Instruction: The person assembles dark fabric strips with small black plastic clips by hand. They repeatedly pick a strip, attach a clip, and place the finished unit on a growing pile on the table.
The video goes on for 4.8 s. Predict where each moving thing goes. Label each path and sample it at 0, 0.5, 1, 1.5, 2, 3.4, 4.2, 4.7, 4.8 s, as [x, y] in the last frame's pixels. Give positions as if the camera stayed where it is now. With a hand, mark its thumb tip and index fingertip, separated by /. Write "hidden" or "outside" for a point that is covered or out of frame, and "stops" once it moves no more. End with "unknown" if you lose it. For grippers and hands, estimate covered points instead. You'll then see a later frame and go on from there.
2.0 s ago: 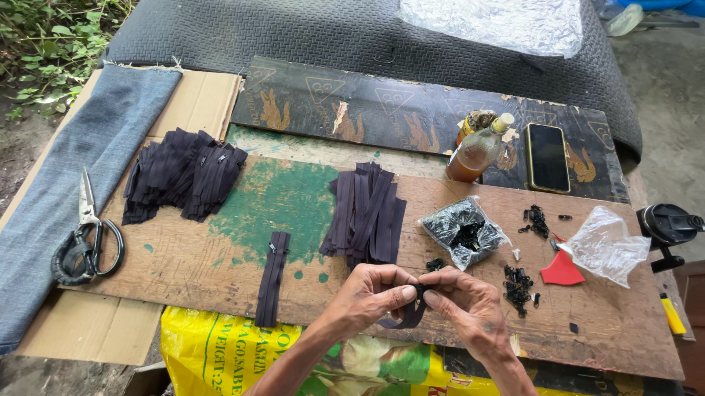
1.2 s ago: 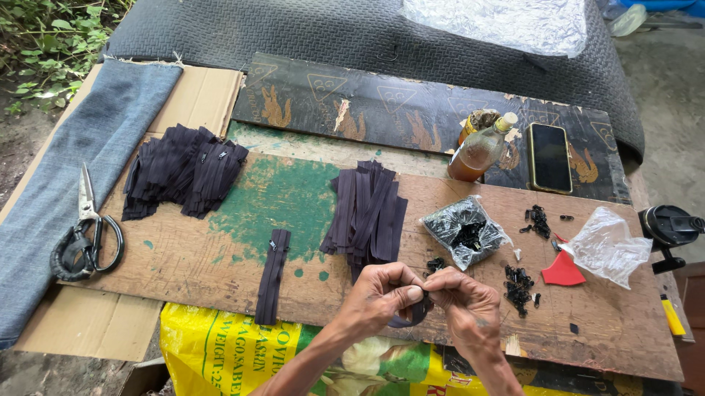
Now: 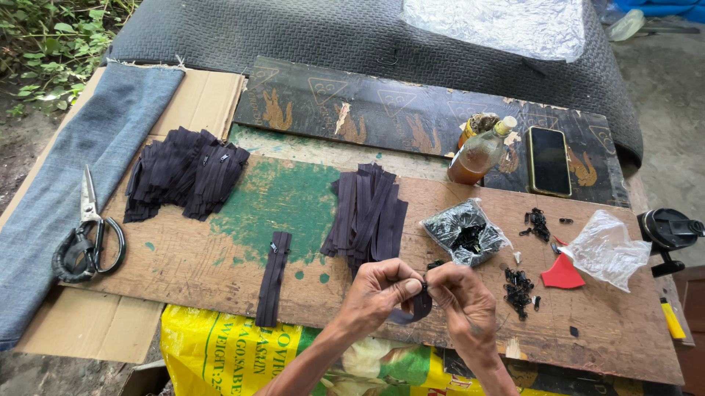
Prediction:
dark fabric zipper strip: [421, 307] [410, 301] [419, 300] [412, 288] [294, 284] [287, 281] stops
dark fabric zipper strip: hidden hidden hidden hidden hidden [407, 321] [416, 307] [416, 310] [414, 318]
left hand: [419, 285]/[422, 287] [417, 277]/[421, 279] [415, 275]/[412, 284] [396, 256]/[410, 274] [299, 251]/[298, 246] [418, 293]/[423, 290] [417, 282]/[416, 281] [424, 297]/[422, 285] [421, 296]/[421, 287]
right hand: [431, 288]/[432, 283] [420, 299]/[426, 280] [428, 286]/[424, 281] [422, 286]/[418, 284] [406, 254]/[404, 248] [429, 283]/[427, 263] [427, 290]/[425, 283] [436, 274]/[431, 272] [436, 275]/[431, 271]

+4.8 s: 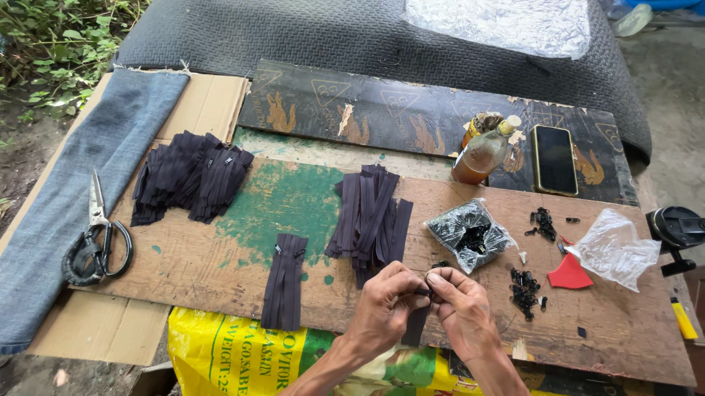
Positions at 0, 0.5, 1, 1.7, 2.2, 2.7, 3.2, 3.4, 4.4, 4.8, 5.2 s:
dark fabric zipper strip: [416, 320] [395, 308] [397, 309] [411, 314] [415, 321] [412, 322] [412, 309] [416, 305] [418, 316] stops
small black zipper slider clip: hidden hidden hidden hidden [429, 295] [426, 293] [414, 270] [416, 274] hidden hidden hidden
left hand: [423, 298]/[422, 289] [400, 284]/[399, 283] [403, 284]/[404, 286] [414, 287]/[419, 290] [421, 294]/[425, 299] [421, 294]/[424, 298] [413, 278]/[417, 284] [415, 283]/[416, 290] [420, 297]/[419, 302] [420, 293]/[426, 295] [419, 291]/[426, 293]
right hand: [439, 276]/[433, 272] [444, 281]/[442, 278] [442, 282]/[440, 279] [446, 284]/[439, 276] [439, 291]/[433, 283] [431, 295]/[427, 288] [426, 288]/[422, 268] [433, 291]/[432, 264] [431, 309]/[424, 286] [434, 306]/[431, 284] [434, 301]/[431, 284]

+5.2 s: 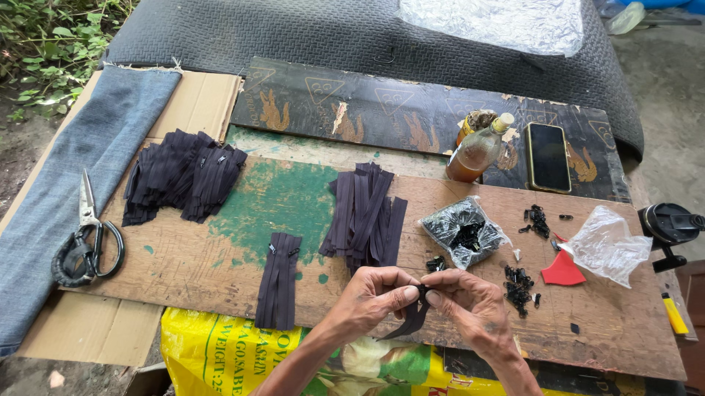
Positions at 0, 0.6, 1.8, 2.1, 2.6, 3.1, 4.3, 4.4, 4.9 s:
dark fabric zipper strip: [415, 316] [417, 315] [426, 313] [424, 313] [421, 317] [421, 315] [423, 313] [422, 314] [418, 302]
right hand: [431, 300]/[427, 282] [431, 300]/[428, 284] [435, 294]/[437, 286] [434, 294]/[434, 286] [432, 298]/[438, 277] [431, 295]/[435, 270] [435, 292]/[443, 273] [434, 292]/[445, 272] [427, 292]/[429, 278]

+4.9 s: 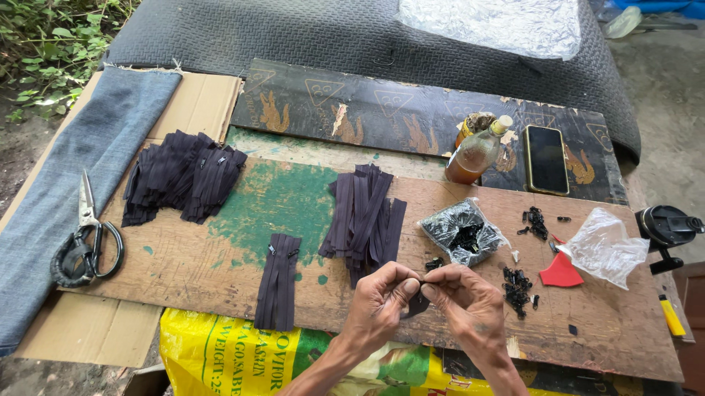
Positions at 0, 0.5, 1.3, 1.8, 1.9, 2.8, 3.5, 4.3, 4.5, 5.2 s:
dark fabric zipper strip: [418, 303] [428, 307] [409, 311] [411, 319] [408, 326] [408, 327] [405, 312] [409, 315] stops
small black zipper slider clip: hidden hidden hidden hidden hidden [426, 291] [415, 269] [421, 285] [420, 285] [420, 291]
left hand: [420, 288]/[419, 286] [427, 309]/[424, 286] [415, 294]/[416, 291] [420, 297]/[421, 290] [421, 299]/[423, 295] [420, 294]/[426, 294] [414, 278]/[419, 283] [417, 294]/[421, 295] [416, 295]/[419, 295] [417, 299]/[417, 301]
right hand: [426, 294]/[428, 279] [440, 281]/[441, 271] [504, 279]/[497, 272] [435, 290]/[432, 277] [436, 291]/[435, 279] [433, 297]/[430, 286] [422, 287]/[426, 264] [433, 304]/[434, 270] stops

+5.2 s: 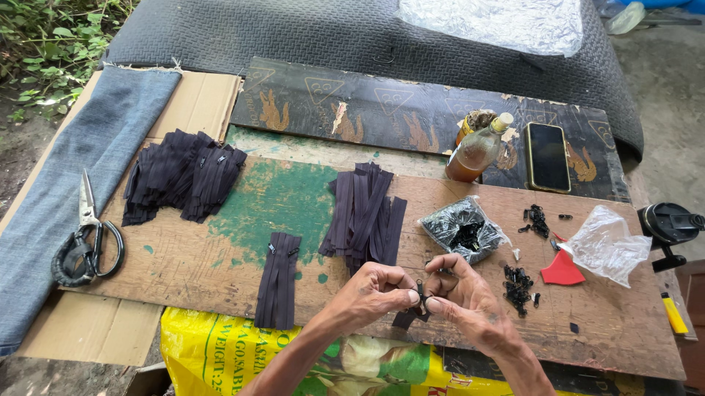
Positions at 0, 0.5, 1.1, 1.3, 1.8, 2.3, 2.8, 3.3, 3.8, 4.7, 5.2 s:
dark fabric zipper strip: [409, 316] [412, 318] [414, 318] [415, 318] [411, 318] [415, 320] [422, 307] [417, 305] [415, 315] stops
small black zipper slider clip: [420, 289] [419, 288] [421, 290] [421, 290] [418, 289] [421, 290] [413, 280] [410, 272] [420, 287] [421, 289] [427, 289]
left hand: [417, 298]/[417, 300] [415, 296]/[417, 300] [418, 297]/[419, 300] [417, 297]/[418, 300] [414, 296]/[416, 301] [417, 299]/[418, 303] [409, 287]/[410, 292] [408, 280]/[414, 285] [416, 295]/[419, 298] [418, 298]/[418, 301] [419, 293]/[425, 291]
right hand: [430, 306]/[430, 270] [434, 305]/[431, 270] [433, 307]/[432, 270] [434, 306]/[432, 270] [434, 306]/[432, 270] [433, 307]/[431, 270] [438, 300]/[433, 278] [442, 294]/[434, 285] [432, 305]/[436, 275] [429, 303]/[429, 273] [434, 300]/[435, 275]

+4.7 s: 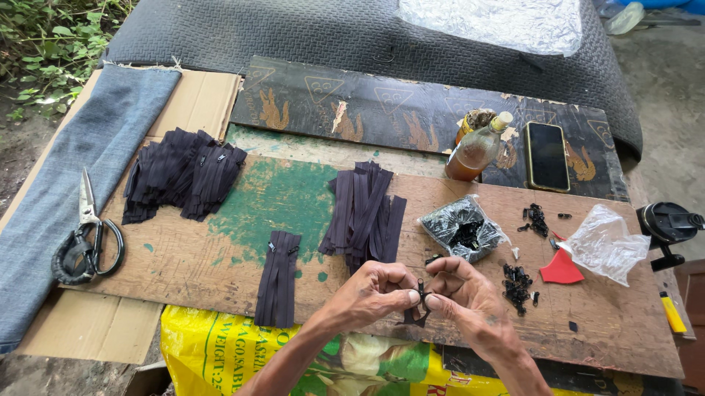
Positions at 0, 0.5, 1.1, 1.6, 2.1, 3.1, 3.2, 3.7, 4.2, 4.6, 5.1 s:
left hand: [418, 297]/[418, 300] [419, 292]/[425, 291] [416, 293]/[423, 293] [415, 293]/[423, 291] [418, 293]/[424, 294] [422, 292]/[423, 295] [422, 292]/[422, 295] [420, 289]/[423, 291] [421, 290]/[425, 293] [421, 283]/[422, 286] [418, 278]/[421, 282]
right hand: [429, 302]/[429, 272] [434, 299]/[435, 274] [432, 304]/[427, 286] [432, 302]/[428, 285] [434, 301]/[429, 284] [434, 302]/[431, 286] [435, 300]/[432, 287] [434, 297]/[437, 274] [434, 298]/[434, 291] [434, 291]/[436, 277] [421, 299]/[426, 280]

